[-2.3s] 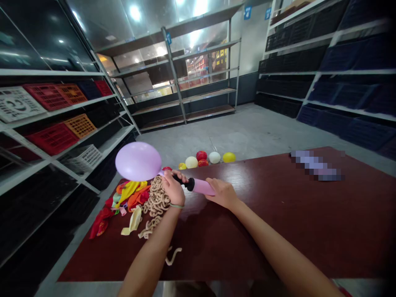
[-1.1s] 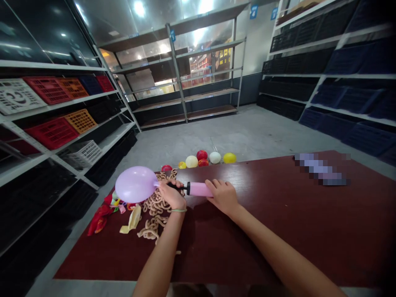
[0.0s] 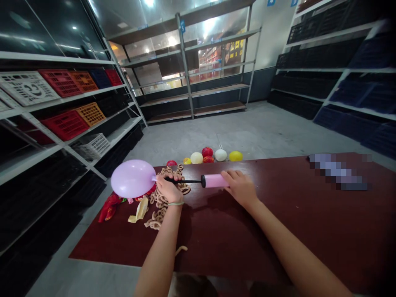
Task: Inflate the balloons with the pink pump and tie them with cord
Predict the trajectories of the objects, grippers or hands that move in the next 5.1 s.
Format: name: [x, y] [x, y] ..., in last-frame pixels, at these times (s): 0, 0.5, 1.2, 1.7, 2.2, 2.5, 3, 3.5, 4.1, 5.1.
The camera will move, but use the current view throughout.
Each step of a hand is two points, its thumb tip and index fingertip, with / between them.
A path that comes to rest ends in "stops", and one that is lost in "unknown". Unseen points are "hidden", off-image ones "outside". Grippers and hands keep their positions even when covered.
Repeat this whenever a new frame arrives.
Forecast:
lilac balloon: [133, 179] [141, 166] [138, 167] [132, 185] [132, 180] [127, 190] [134, 174] [130, 177] [128, 187] [196, 156]
pink hand pump: [210, 181] [203, 184] [203, 185] [211, 182] [212, 180] [209, 183] [211, 179] [201, 185] [202, 183] [205, 192]
left hand: [161, 172]/[166, 177] [172, 174]/[177, 177] [172, 176]/[178, 179] [164, 175]/[170, 179] [170, 176]/[176, 178] [163, 177]/[168, 180] [170, 174]/[175, 176] [169, 176]/[174, 178] [153, 174]/[158, 176] [188, 180]/[187, 186]
right hand: [226, 184]/[222, 173] [216, 190]/[211, 178] [216, 190]/[212, 179] [224, 186]/[222, 175] [227, 183]/[222, 173] [224, 186]/[220, 175] [227, 183]/[221, 172] [216, 190]/[211, 180] [215, 189]/[212, 177] [216, 191]/[211, 183]

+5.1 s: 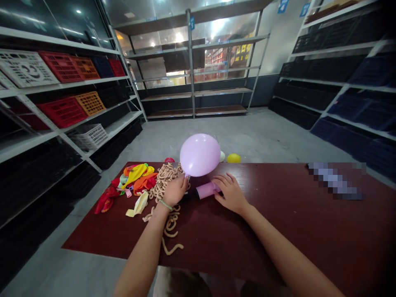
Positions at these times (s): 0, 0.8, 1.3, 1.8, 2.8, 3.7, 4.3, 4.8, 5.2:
lilac balloon: [200, 154] [200, 157] [209, 158] [215, 155] [196, 155] [199, 160] [200, 161] [198, 163] [199, 159]
short beige cord: hidden [172, 225] [172, 225] [172, 225] [173, 225] [192, 189] [179, 146] [179, 157] [186, 165]
left hand: [190, 177]/[188, 183] [192, 181]/[190, 184] [188, 176]/[188, 185] [190, 176]/[189, 181] [178, 172]/[178, 174] [185, 174]/[184, 177] [186, 175]/[187, 177] [186, 175]/[187, 177] [183, 172]/[182, 173]
right hand: [217, 190]/[212, 182] [195, 181]/[183, 172] [195, 174]/[192, 173] [201, 170]/[196, 169] [176, 234]/[176, 229] [197, 171]/[198, 173] [177, 128]/[177, 131] [182, 144]/[181, 147] [193, 161]/[193, 163]

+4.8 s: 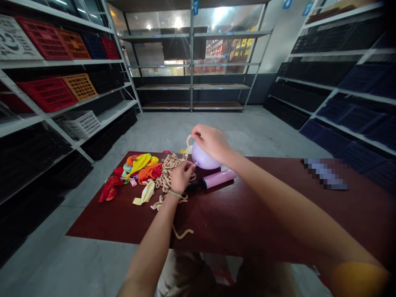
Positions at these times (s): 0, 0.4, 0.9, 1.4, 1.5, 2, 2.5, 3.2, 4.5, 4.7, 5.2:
lilac balloon: [207, 154] [208, 149] [196, 144] [198, 143] [204, 151] [204, 142] [207, 155] [211, 154] stops
short beige cord: [188, 147] [194, 155] [193, 159] [192, 159] [192, 160] [197, 163] [205, 162] [207, 166] [197, 166] [192, 165] [196, 166]
left hand: [194, 165]/[195, 167] [191, 162]/[190, 163] [191, 160]/[188, 162] [187, 159]/[185, 161] [185, 159]/[183, 162] [189, 166]/[188, 163] [198, 170]/[204, 164] [208, 169]/[207, 176] [197, 163]/[200, 172] stops
right hand: [195, 133]/[194, 136] [205, 151]/[204, 153] [205, 157]/[207, 160] [202, 158]/[200, 159] [199, 163]/[197, 163] [207, 162]/[205, 161] [213, 153]/[210, 153] [218, 157]/[215, 157] [209, 157]/[200, 157] [204, 162]/[196, 161] [204, 165]/[206, 166]

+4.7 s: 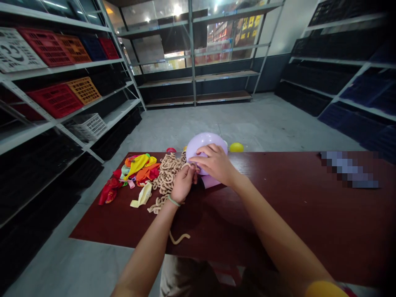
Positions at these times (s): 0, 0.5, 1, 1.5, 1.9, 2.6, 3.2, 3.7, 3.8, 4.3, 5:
lilac balloon: [207, 152] [206, 151] [204, 149] [204, 149] [204, 149] [203, 149] [196, 147] [194, 146] [197, 146] [197, 146] [225, 88]
short beige cord: [188, 165] [193, 166] [190, 164] [188, 165] [187, 165] [189, 166] [190, 164] [191, 165] [191, 165] [190, 165] [212, 123]
left hand: [195, 165]/[198, 173] [193, 164]/[195, 173] [194, 165]/[193, 167] [197, 167]/[192, 168] [190, 165]/[187, 165] [191, 166]/[190, 167] [189, 163]/[188, 167] [189, 164]/[189, 168] [188, 163]/[188, 168] [188, 164]/[187, 166] [197, 149]/[196, 142]
right hand: [199, 162]/[191, 161] [200, 166]/[202, 167] [200, 160]/[196, 163] [196, 166]/[195, 168] [194, 165]/[193, 167] [197, 164]/[196, 167] [198, 166]/[198, 162] [197, 166]/[200, 167] [197, 166]/[201, 168] [200, 165]/[203, 167] [220, 143]/[218, 145]

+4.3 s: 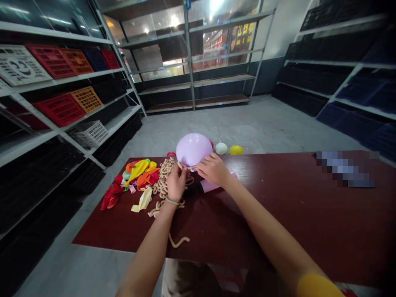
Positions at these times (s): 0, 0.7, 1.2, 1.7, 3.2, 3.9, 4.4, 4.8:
lilac balloon: [194, 150] [217, 96] [217, 96] hidden hidden hidden hidden hidden
pink hand pump: [211, 185] [211, 185] [211, 185] [211, 185] [215, 177] [212, 177] [209, 179] [209, 179]
short beige cord: [188, 168] [207, 128] hidden hidden hidden hidden hidden hidden
pale yellow balloon: [144, 200] [144, 200] [144, 200] [142, 197] [170, 163] [169, 163] [172, 163] [178, 165]
left hand: [186, 167]/[186, 170] [194, 153]/[193, 146] [169, 176]/[171, 173] [144, 205]/[140, 197] [176, 163]/[173, 163] [180, 163]/[174, 162] [183, 164]/[177, 162] [187, 166]/[184, 162]
right hand: [197, 168]/[201, 170] [216, 147]/[214, 148] [193, 166]/[194, 168] [175, 200]/[175, 201] [219, 182]/[217, 169] [216, 184]/[216, 170] [213, 186]/[214, 172] [213, 186]/[215, 172]

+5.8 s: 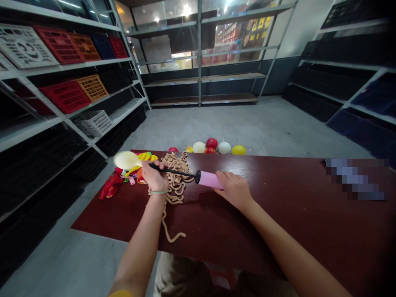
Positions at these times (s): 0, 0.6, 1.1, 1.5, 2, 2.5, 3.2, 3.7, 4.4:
pale yellow balloon: [126, 160] [154, 158] [128, 164] [149, 158] [135, 169] [151, 162] [152, 153] [134, 171] [148, 158]
left hand: [146, 160]/[151, 163] [177, 162]/[179, 167] [149, 160]/[148, 164] [172, 161]/[172, 166] [156, 159]/[155, 164] [174, 159]/[174, 166] [174, 159]/[175, 167] [155, 157]/[158, 165] [174, 160]/[180, 164]
right hand: [215, 186]/[216, 176] [210, 189]/[213, 179] [218, 185]/[221, 174] [210, 188]/[214, 178] [222, 184]/[225, 172] [208, 190]/[212, 180] [209, 190]/[212, 182] [223, 183]/[224, 172] [210, 187]/[213, 180]

